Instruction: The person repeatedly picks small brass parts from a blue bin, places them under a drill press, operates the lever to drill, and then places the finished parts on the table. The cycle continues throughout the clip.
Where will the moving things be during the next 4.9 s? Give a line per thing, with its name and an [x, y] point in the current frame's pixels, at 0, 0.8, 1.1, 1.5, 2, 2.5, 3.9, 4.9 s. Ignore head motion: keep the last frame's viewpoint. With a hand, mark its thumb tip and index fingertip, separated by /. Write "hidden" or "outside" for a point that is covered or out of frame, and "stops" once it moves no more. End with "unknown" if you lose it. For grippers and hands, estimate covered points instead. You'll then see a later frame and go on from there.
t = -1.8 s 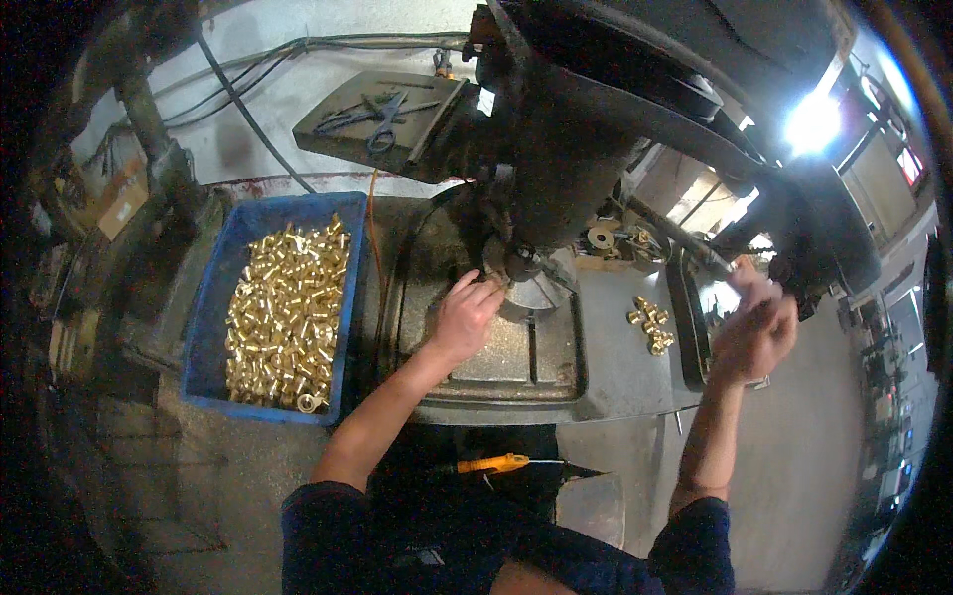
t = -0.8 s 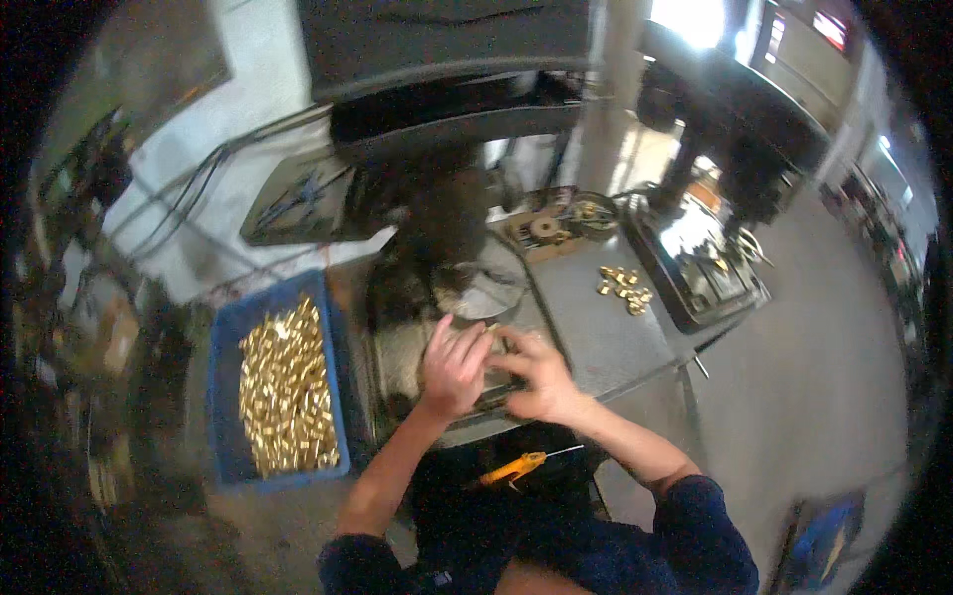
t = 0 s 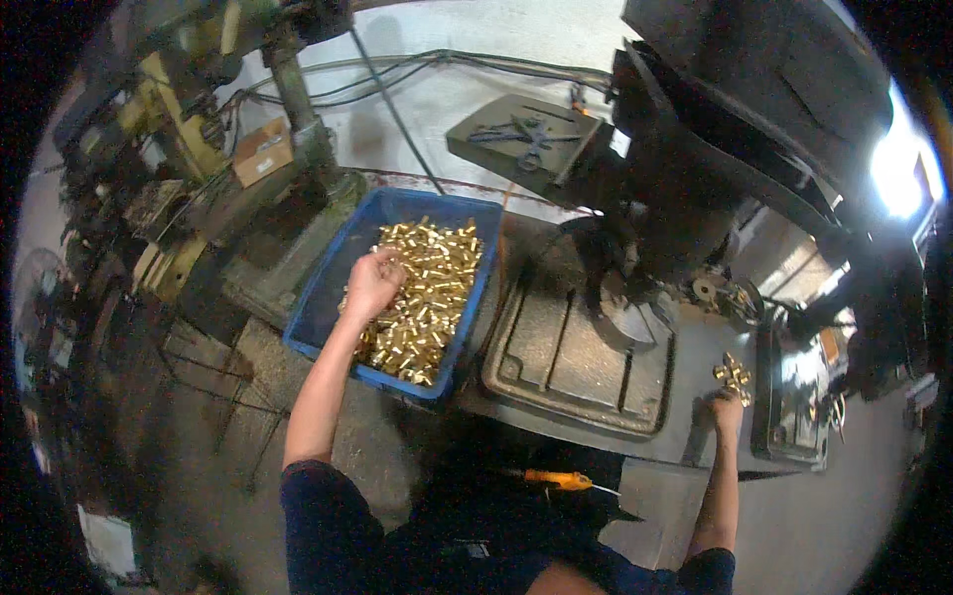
small brass fitting: hidden hidden hidden hidden [438, 292] [561, 449] [606, 327] [605, 321]
left hand: [403, 276]/[400, 257] [420, 287]/[414, 283] [435, 285]/[433, 284] [454, 311]/[433, 303] [447, 290]/[451, 281] [553, 457]/[573, 449] [609, 316]/[601, 314] [602, 312]/[598, 314]
right hand: [715, 400]/[721, 391] [721, 415]/[719, 402] [705, 420]/[697, 397] [656, 434]/[650, 410] [642, 449]/[628, 428] [599, 467]/[579, 460] [811, 185]/[809, 173] [817, 378]/[802, 393]

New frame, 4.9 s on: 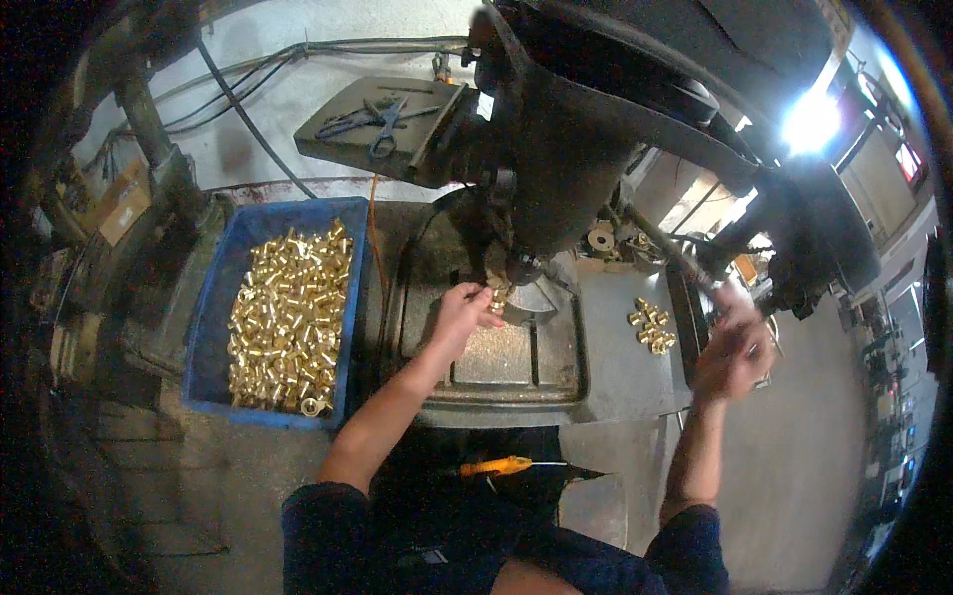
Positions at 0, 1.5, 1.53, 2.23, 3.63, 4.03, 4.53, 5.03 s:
small brass fitting: [497, 297] [565, 384] [566, 388] [642, 337] hidden hidden hidden hidden
small brass fitting: hidden hidden hidden hidden [462, 406] [496, 421] [524, 388] [501, 307]
left hand: [492, 290]/[489, 291] [550, 373]/[568, 353] [551, 374]/[570, 354] [302, 324]/[297, 300] [458, 391]/[467, 398] [494, 409]/[502, 419] [514, 370]/[520, 374] [496, 294]/[495, 299]
right hand: [751, 330]/[734, 344] [557, 405]/[555, 368] [557, 406]/[554, 369] [631, 342]/[634, 333] [503, 451]/[474, 427] [533, 438]/[518, 435] [560, 403]/[551, 399] [670, 301]/[652, 269]

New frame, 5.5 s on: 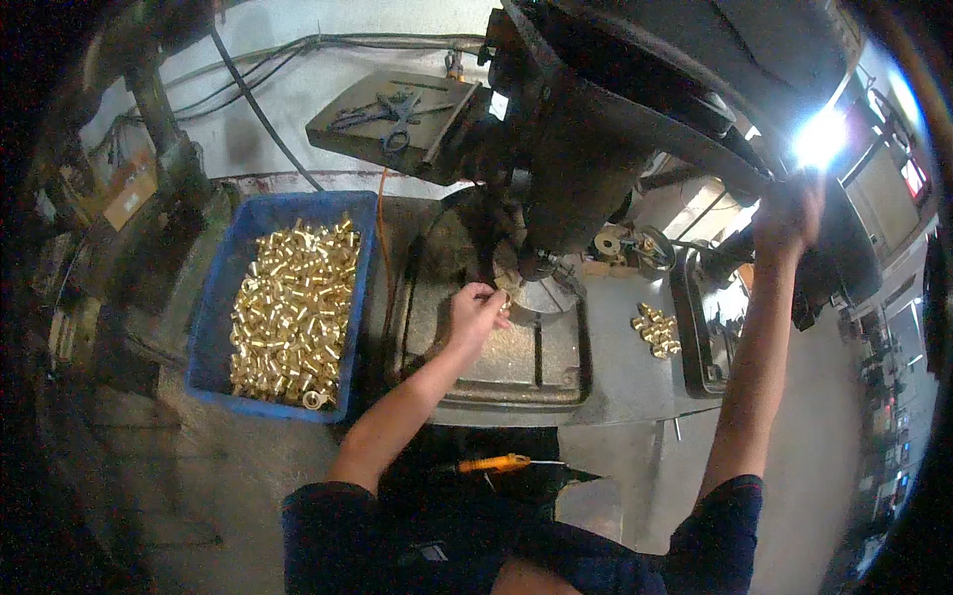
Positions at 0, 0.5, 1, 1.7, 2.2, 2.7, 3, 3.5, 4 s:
drill press feed lever: [697, 174] [672, 275] [712, 194] [676, 280] hidden hidden hidden hidden hidden
small brass fitting: [505, 300] [508, 298] [504, 294] [507, 289] [552, 350] [573, 397] [638, 366] [657, 351] hidden
left hand: [504, 290]/[499, 293] [507, 291]/[500, 291] [505, 306]/[501, 290] [505, 311]/[510, 295] [537, 360]/[551, 342] [561, 396]/[584, 374] [692, 524]/[732, 469] [697, 585]/[739, 584] [274, 325]/[267, 307]
right hand: [801, 179]/[790, 151] [725, 390]/[714, 381] [815, 189]/[795, 191] [719, 364]/[720, 367] [549, 401]/[549, 360] [566, 413]/[562, 383] [628, 372]/[627, 359] [645, 355]/[650, 350] [649, 375]/[655, 346]

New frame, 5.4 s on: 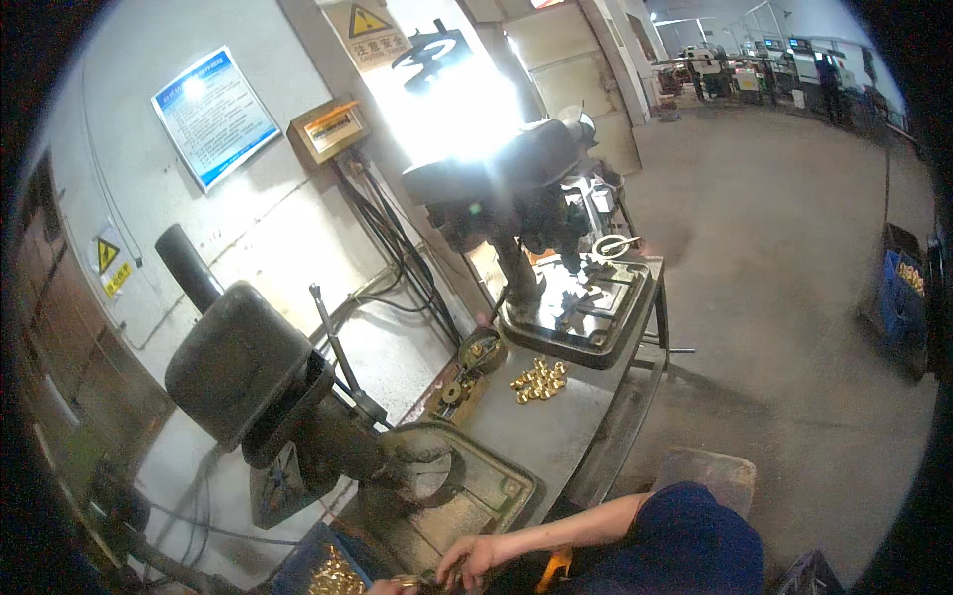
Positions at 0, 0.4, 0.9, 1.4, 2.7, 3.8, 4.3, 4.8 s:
drill press feed lever: [337, 350] [337, 350] [337, 350] [337, 350] hidden [349, 385] [409, 418] [348, 386]
small brass fitting: [415, 583] [472, 576] [471, 574] [468, 573] [423, 512] [430, 499] stops
left hand: [403, 591]/[399, 588] [467, 579]/[463, 572] [460, 569]/[472, 567] [456, 568]/[467, 566] [411, 510]/[421, 508] [421, 498]/[423, 501] [420, 497]/[424, 501] [429, 504]/[414, 497]
right hand: [467, 582]/[440, 581] [481, 562]/[470, 573] [487, 561]/[478, 572] [485, 558]/[475, 568] [511, 470]/[487, 479] [381, 289]/[380, 295] [508, 420]/[506, 412] [378, 305]/[375, 300]

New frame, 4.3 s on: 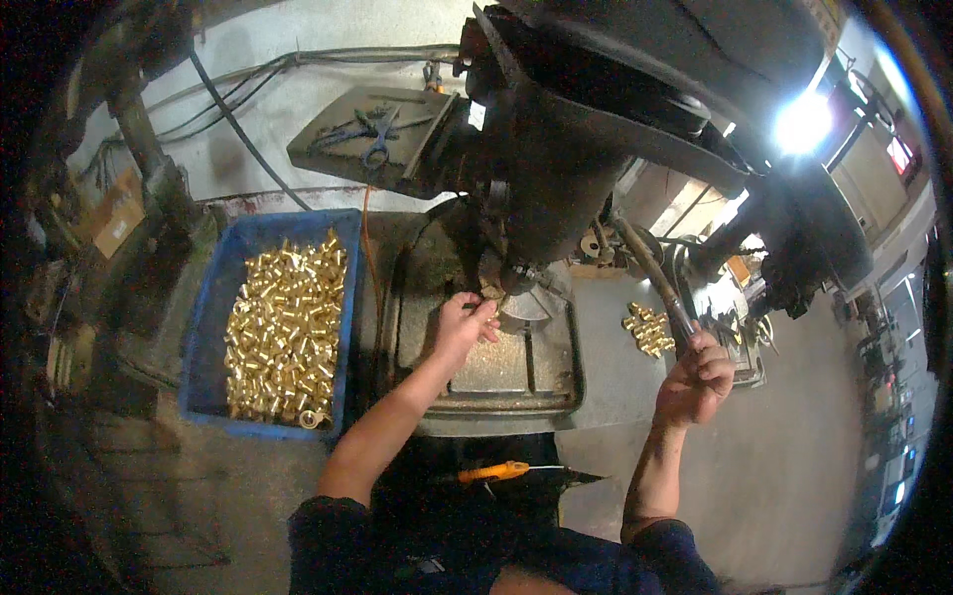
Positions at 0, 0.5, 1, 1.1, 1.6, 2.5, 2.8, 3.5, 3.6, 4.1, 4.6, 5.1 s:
drill press feed lever: [655, 274] [700, 197] [666, 269] [657, 274] hidden hidden hidden hidden hidden hidden hidden hidden
small brass fitting: [493, 306] [493, 308] [493, 298] [492, 299] [510, 332] [638, 338] [636, 334] hidden hidden hidden hidden hidden
small brass fitting: hidden hidden hidden hidden hidden hidden hidden hidden hidden [461, 427] [506, 433] [510, 392]
left hand: [492, 300]/[484, 303] [493, 316]/[489, 295] [489, 319]/[497, 303] [489, 319]/[497, 303] [505, 343]/[515, 318] [279, 339]/[273, 309] [284, 351]/[284, 331] [292, 356]/[290, 352] [287, 356]/[285, 348] [451, 442]/[461, 425] [495, 426]/[510, 429] [503, 374]/[511, 376]
right hand: [717, 395]/[702, 375] [788, 199]/[782, 187] [729, 371]/[723, 360] [711, 391]/[707, 372] [626, 380]/[637, 335] [628, 343]/[629, 341] [622, 340]/[634, 329] [635, 377]/[632, 361] [634, 381]/[630, 364] [521, 459]/[487, 453] [544, 445]/[526, 445] [569, 409]/[555, 401]

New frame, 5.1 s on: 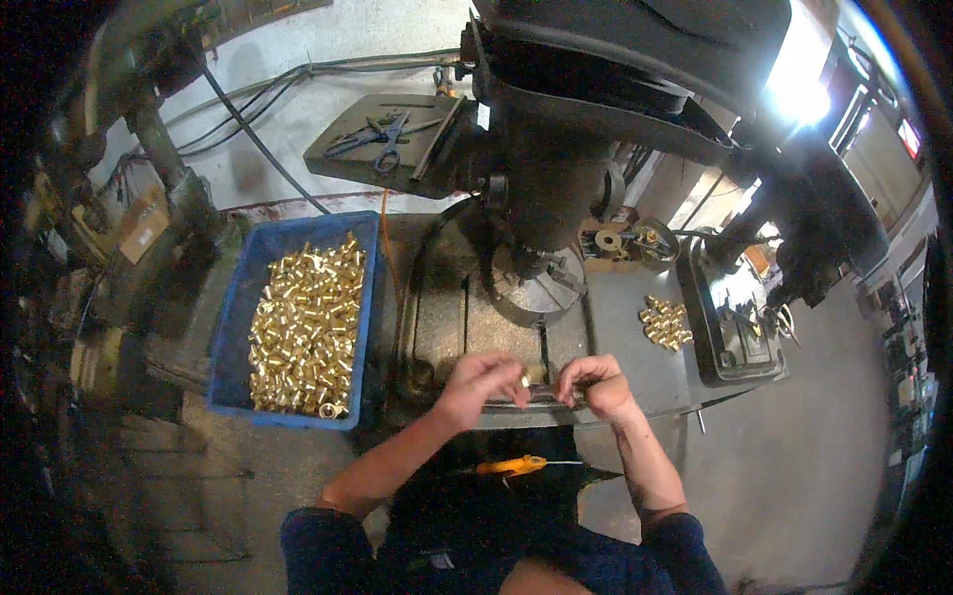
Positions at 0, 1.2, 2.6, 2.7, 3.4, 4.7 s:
drill press feed lever: hidden [680, 218] [671, 250] [669, 254] hidden hidden
small brass fitting: [523, 382] [512, 303] [507, 291] [506, 292] [510, 317] [670, 343]
left hand: [516, 364]/[525, 367] [507, 296]/[505, 300] [506, 313]/[508, 299] [506, 313]/[508, 299] [507, 330]/[513, 313] [300, 341]/[296, 323]
right hand: [582, 400]/[567, 391] [796, 302]/[783, 271] [739, 323]/[740, 338] [735, 330]/[735, 344] [638, 371]/[643, 331] [661, 348]/[664, 340]

